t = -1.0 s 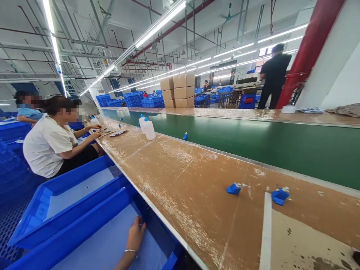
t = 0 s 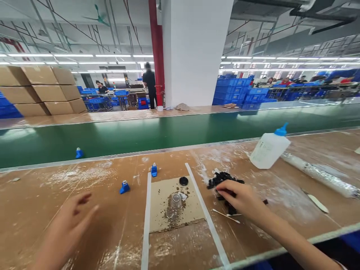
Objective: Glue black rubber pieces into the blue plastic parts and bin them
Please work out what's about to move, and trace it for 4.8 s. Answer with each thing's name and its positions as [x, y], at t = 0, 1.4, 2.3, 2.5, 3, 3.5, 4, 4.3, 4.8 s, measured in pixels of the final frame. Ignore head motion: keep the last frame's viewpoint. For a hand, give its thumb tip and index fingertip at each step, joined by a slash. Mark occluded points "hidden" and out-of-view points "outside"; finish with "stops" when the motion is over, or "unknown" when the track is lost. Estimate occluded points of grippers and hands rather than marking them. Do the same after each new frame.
blue plastic part: [124, 187] [142, 199] [154, 215] [152, 216] stops
black rubber piece: hidden [211, 192] [166, 203] [158, 211] [155, 213] [156, 213] [154, 214] [154, 215] hidden
left hand: [97, 207]/[90, 197] [144, 206]/[146, 191] [155, 222]/[157, 197] [153, 224]/[155, 198] [151, 223]/[154, 199] [152, 220]/[157, 199] [152, 219]/[156, 199] [152, 220]/[156, 199] [151, 223]/[157, 195]
right hand: [221, 188]/[215, 191] [210, 195]/[205, 192] [168, 206]/[170, 192] [160, 213]/[164, 197] [157, 216]/[160, 202] [158, 217]/[155, 209] [157, 218]/[147, 215] [155, 220]/[145, 213] [154, 210]/[151, 205]

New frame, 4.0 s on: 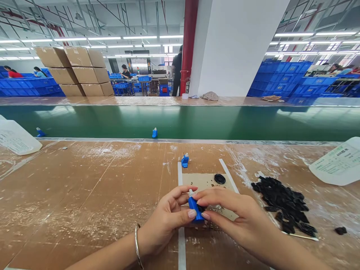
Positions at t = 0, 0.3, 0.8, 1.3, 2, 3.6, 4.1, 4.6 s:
blue plastic part: [195, 208] [194, 207] [196, 209] [191, 211] [173, 193] hidden hidden hidden
blue plastic part: [155, 133] [155, 133] [155, 133] [155, 133] [155, 133] hidden hidden [193, 168]
black rubber piece: [201, 208] [200, 208] hidden hidden [177, 194] hidden hidden hidden
left hand: [199, 213]/[197, 190] [199, 214]/[197, 189] [198, 217]/[200, 186] [201, 223]/[197, 183] [182, 201]/[181, 178] outside outside outside
right hand: [205, 213]/[196, 207] [203, 215]/[194, 205] [200, 203]/[195, 195] [196, 210]/[194, 194] [195, 131]/[198, 127] unknown

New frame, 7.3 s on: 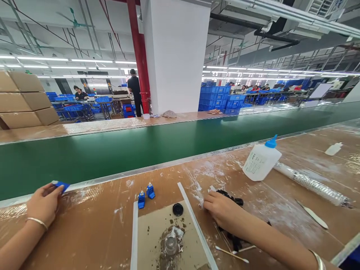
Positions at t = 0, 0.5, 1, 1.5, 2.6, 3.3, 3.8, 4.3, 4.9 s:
blue plastic part: [62, 186] [116, 216] [123, 225] [147, 264] outside outside outside outside [88, 233]
black rubber piece: hidden [232, 240] [226, 239] [174, 245] outside outside hidden hidden hidden
left hand: [66, 185]/[58, 187] [112, 225]/[108, 214] [119, 236]/[119, 220] outside/[145, 250] outside/[148, 254] outside/[149, 256] outside/[154, 265] outside [98, 230]/[96, 208]
right hand: [213, 209]/[208, 217] [241, 243]/[227, 227] [232, 240]/[223, 228] [180, 248]/[171, 237] outside/[159, 262] outside outside outside [155, 198]/[150, 189]

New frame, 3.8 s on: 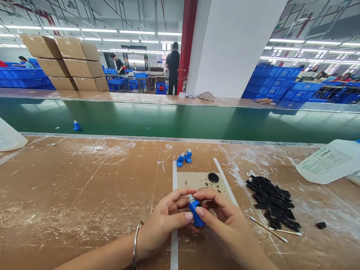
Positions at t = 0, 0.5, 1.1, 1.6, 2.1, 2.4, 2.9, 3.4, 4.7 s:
blue plastic part: [188, 156] [188, 156] [188, 156] [212, 170] [195, 185] [191, 182] stops
blue plastic part: [196, 212] [194, 218] [144, 161] [97, 182] stops
left hand: [197, 216]/[198, 193] [203, 239]/[202, 197] [147, 163]/[146, 149] [143, 162]/[143, 158] [204, 187]/[202, 187] [198, 182]/[194, 175] [188, 177]/[197, 171] [188, 177]/[196, 171] [195, 182]/[194, 175]
right hand: [198, 207]/[194, 198] [193, 222]/[194, 207] [193, 157]/[189, 148] [222, 168]/[218, 167] [258, 178]/[250, 176] [264, 202]/[251, 202] [258, 200]/[250, 202] [269, 214]/[244, 206] [215, 196]/[204, 181]

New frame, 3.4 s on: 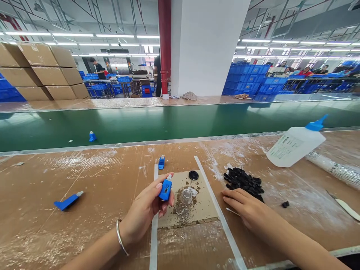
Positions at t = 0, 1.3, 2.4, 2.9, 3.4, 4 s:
blue plastic part: [165, 189] [162, 189] [165, 208] [165, 208] [167, 207] [154, 199]
black rubber piece: hidden [185, 195] [179, 205] [179, 204] [175, 202] hidden
left hand: [162, 182]/[173, 175] [168, 187]/[171, 179] [177, 205]/[180, 198] [178, 204]/[181, 199] [177, 201]/[187, 200] [167, 193]/[172, 192]
right hand: [243, 205]/[222, 201] [192, 197]/[180, 184] [184, 209]/[186, 185] [186, 211]/[182, 187] [190, 201]/[184, 189] [195, 180]/[191, 173]

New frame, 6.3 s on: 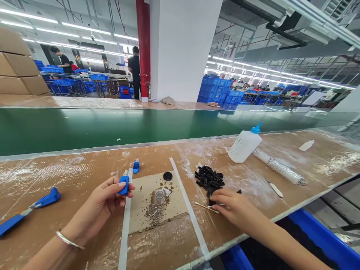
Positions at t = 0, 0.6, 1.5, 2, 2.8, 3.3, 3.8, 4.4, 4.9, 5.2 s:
blue plastic part: [124, 184] [126, 185] [129, 188] [130, 188] [131, 191] [131, 191] [132, 191] [131, 193] [134, 197] [136, 203]
black rubber piece: hidden hidden [194, 197] [187, 213] [183, 221] [185, 227] [190, 228] [160, 198] [160, 196] [153, 198]
left hand: [128, 183]/[127, 186] [130, 184]/[123, 191] [132, 186]/[125, 193] [132, 188]/[125, 195] [135, 189]/[132, 180] [134, 189]/[134, 181] [134, 189]/[135, 178] [134, 190]/[138, 180] [135, 193]/[143, 184] [138, 202]/[141, 180]
right hand: [215, 201]/[209, 202] [208, 203]/[201, 207] [197, 197]/[191, 193] [195, 220]/[186, 216] [187, 222]/[181, 225] [192, 229]/[183, 228] [196, 232]/[188, 229] [163, 200]/[160, 193] [161, 199]/[163, 188] [154, 201]/[157, 187]

